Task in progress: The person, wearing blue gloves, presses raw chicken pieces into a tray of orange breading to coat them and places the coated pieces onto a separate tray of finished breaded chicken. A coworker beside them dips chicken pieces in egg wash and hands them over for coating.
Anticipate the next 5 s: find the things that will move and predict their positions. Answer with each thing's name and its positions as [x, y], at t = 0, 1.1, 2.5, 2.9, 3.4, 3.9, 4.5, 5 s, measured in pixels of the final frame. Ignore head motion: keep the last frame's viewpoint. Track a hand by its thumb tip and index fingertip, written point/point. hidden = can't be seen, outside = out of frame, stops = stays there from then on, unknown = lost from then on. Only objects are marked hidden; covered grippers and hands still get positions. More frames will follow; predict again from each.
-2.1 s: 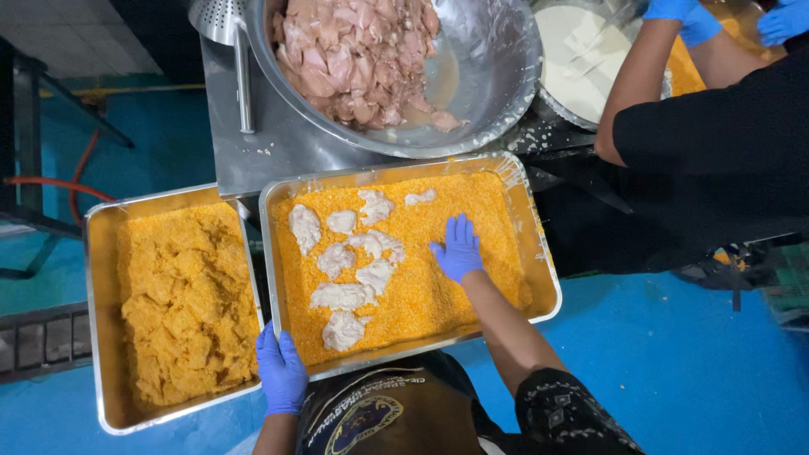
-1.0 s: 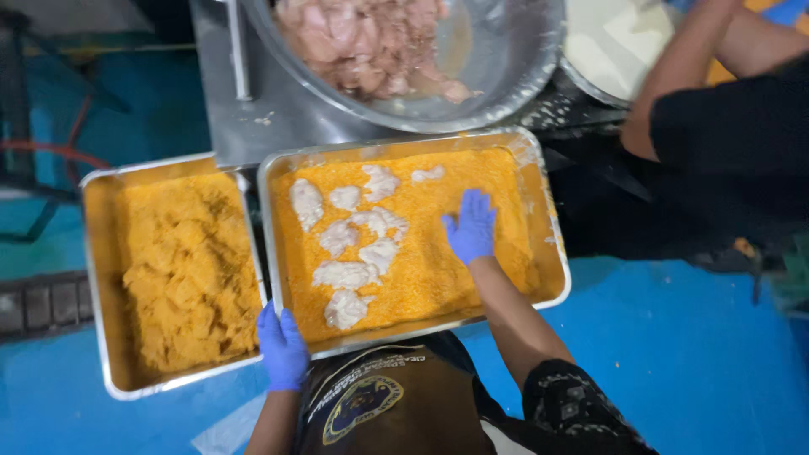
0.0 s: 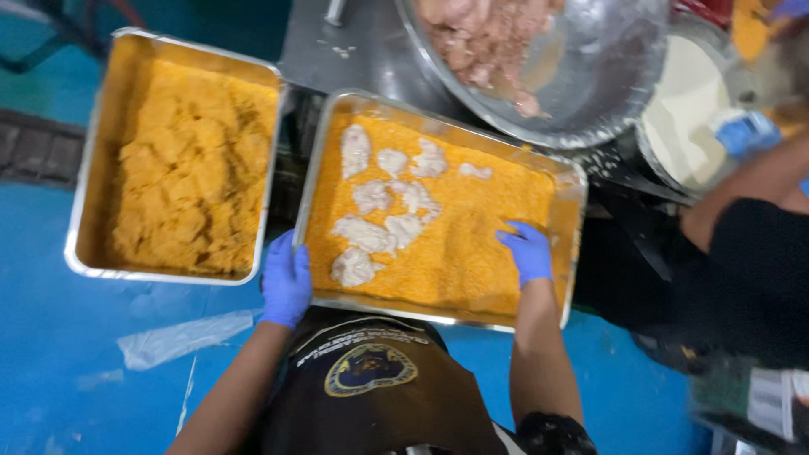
small chicken piece: [474, 171] [474, 171] [481, 188] [499, 180] [491, 223] [483, 206] [472, 186] [479, 188]
left hand: [304, 249]/[295, 232] [329, 240]/[319, 224] [297, 253]/[291, 239] stops
right hand: [497, 233]/[504, 222] [450, 204]/[450, 196] [463, 201]/[477, 177] [492, 191]/[500, 177] [483, 220]/[498, 212] [447, 208]/[477, 179] [478, 180]/[480, 165] [464, 188]/[483, 179]

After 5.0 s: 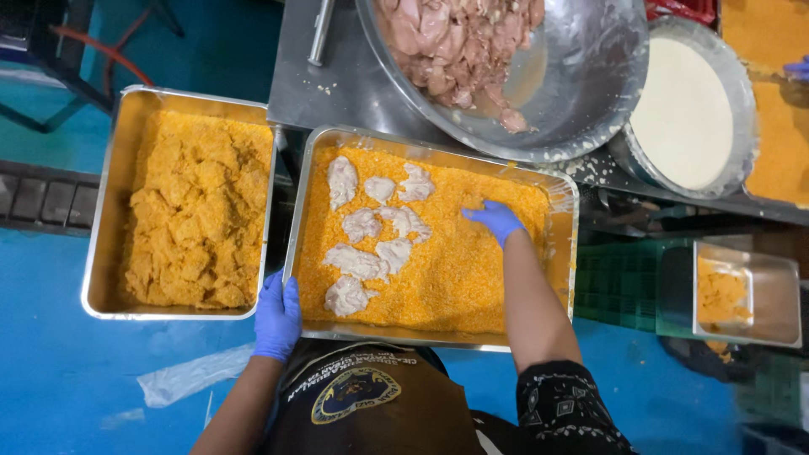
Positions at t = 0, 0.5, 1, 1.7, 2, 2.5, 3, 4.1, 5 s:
small chicken piece: [475, 206] [497, 201] [494, 211] [184, 267] [184, 267] hidden hidden hidden hidden
left hand: [292, 283]/[286, 271] [299, 280]/[295, 264] [306, 279]/[305, 266] [198, 411]/[209, 415] [220, 381]/[228, 384] [298, 266]/[285, 248] [301, 266]/[290, 248] [305, 269]/[297, 252] [302, 267]/[295, 254]
right hand: [459, 208]/[479, 197] [491, 198]/[505, 184] [499, 202]/[502, 201] [193, 257]/[190, 231] [335, 225]/[329, 209] [450, 265]/[478, 252] [423, 252]/[439, 236] [407, 295]/[409, 279] [418, 231]/[407, 232]

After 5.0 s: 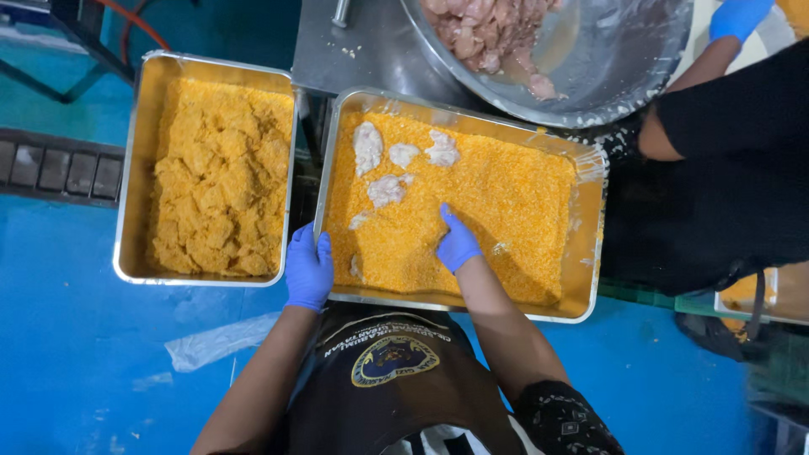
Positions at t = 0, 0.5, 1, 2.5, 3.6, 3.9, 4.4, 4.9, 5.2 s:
curved battered chicken piece: hidden hidden [533, 179] hidden [487, 190] [515, 186] [491, 200] stops
right hand: [441, 201]/[428, 204] [460, 185]/[464, 191] [515, 182]/[530, 173] [457, 181]/[494, 158] [479, 199]/[489, 191] [512, 188]/[517, 176] [502, 231]/[529, 207] [468, 195]/[497, 166] [460, 196]/[488, 163]

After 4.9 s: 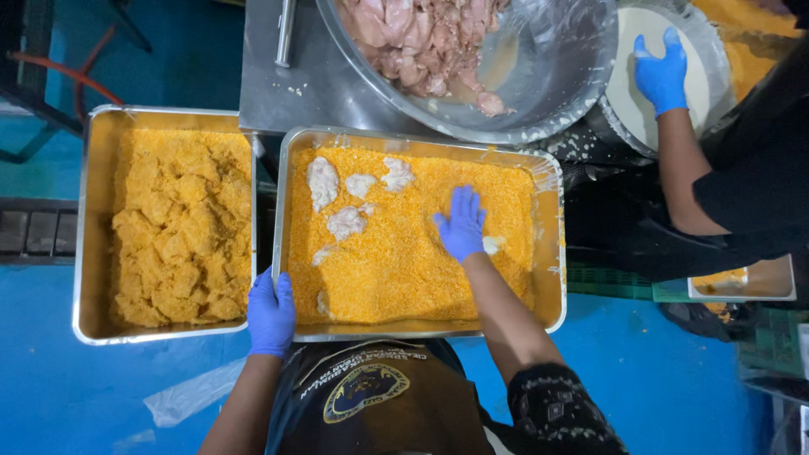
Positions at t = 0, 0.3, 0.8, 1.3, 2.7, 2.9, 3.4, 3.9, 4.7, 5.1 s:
knobbly battered chicken piece: [397, 174] [397, 174] [397, 174] [397, 174] [397, 174] [397, 174] [397, 174] [444, 189] [409, 181] [463, 193]
curved battered chicken piece: [462, 216] [464, 216] [468, 217] [531, 180] hidden hidden hidden hidden hidden hidden
left hand: [285, 276]/[280, 266] [287, 276]/[274, 266] [292, 274]/[284, 262] [302, 272]/[293, 257] [315, 289]/[303, 268] [308, 274]/[301, 255] [286, 268]/[281, 253] stops
right hand: [435, 213]/[460, 182] [427, 215]/[450, 181] [455, 228]/[461, 202] [526, 185]/[525, 176] [288, 226]/[285, 218] [409, 195]/[409, 186] [468, 215]/[482, 213] [438, 172]/[447, 170] [396, 172]/[406, 169] [459, 181]/[465, 175]

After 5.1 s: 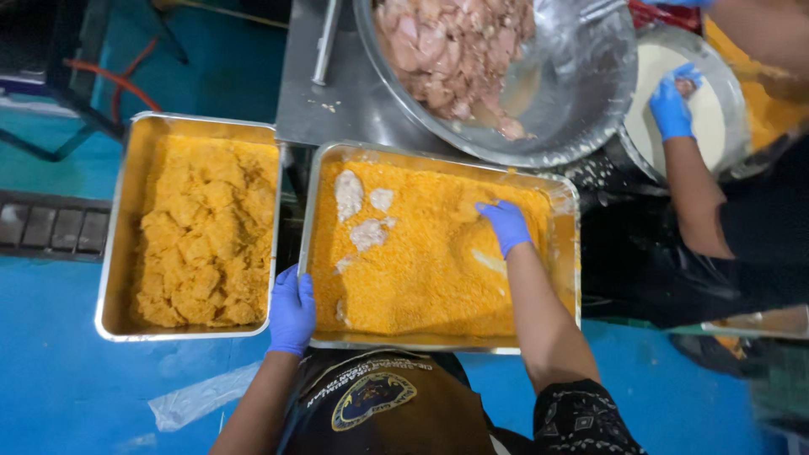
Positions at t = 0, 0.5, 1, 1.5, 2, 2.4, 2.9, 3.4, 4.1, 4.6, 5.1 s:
knobbly battered chicken piece: [480, 212] hidden hidden hidden hidden [468, 236] [467, 234] [463, 267] hidden hidden [472, 275]
right hand: [476, 201]/[482, 196] [494, 242]/[520, 227] [447, 217]/[464, 191] [427, 221]/[458, 196] [419, 241]/[438, 208] [449, 269]/[473, 226] [468, 241]/[475, 224] [486, 290]/[505, 271] [442, 272]/[468, 242] [434, 272]/[456, 240] [467, 255]/[470, 259]

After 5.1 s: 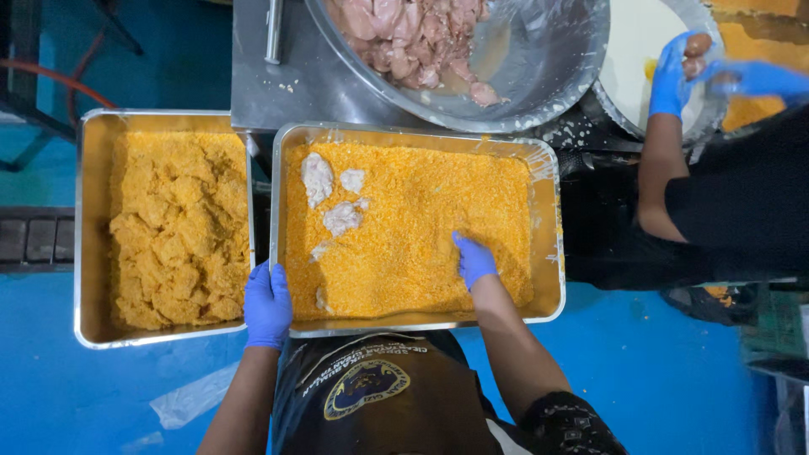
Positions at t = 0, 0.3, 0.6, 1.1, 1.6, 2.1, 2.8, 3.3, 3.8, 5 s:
knobbly battered chicken piece: [458, 249] [448, 241] [489, 225] [287, 208] [154, 254] hidden hidden hidden hidden hidden
rounded battered chicken piece: [327, 298] [327, 298] [327, 298] [327, 298] [327, 298] [327, 298] hidden hidden [335, 288] [446, 252]
left hand: [279, 268]/[275, 263] [285, 267]/[282, 258] [296, 266]/[292, 254] [320, 248]/[314, 240] [321, 246]/[319, 241] [302, 263]/[297, 252] [292, 264]/[289, 255] [293, 262]/[292, 255] [293, 264]/[289, 255] [280, 269]/[280, 261]
right hand: [451, 230]/[455, 233] [450, 222]/[455, 221] [496, 212]/[501, 209] [294, 186]/[284, 183] [205, 228]/[202, 215] [424, 282]/[444, 250] [370, 294]/[367, 273] [348, 296]/[324, 292] [340, 299]/[345, 295] [465, 290]/[486, 254]

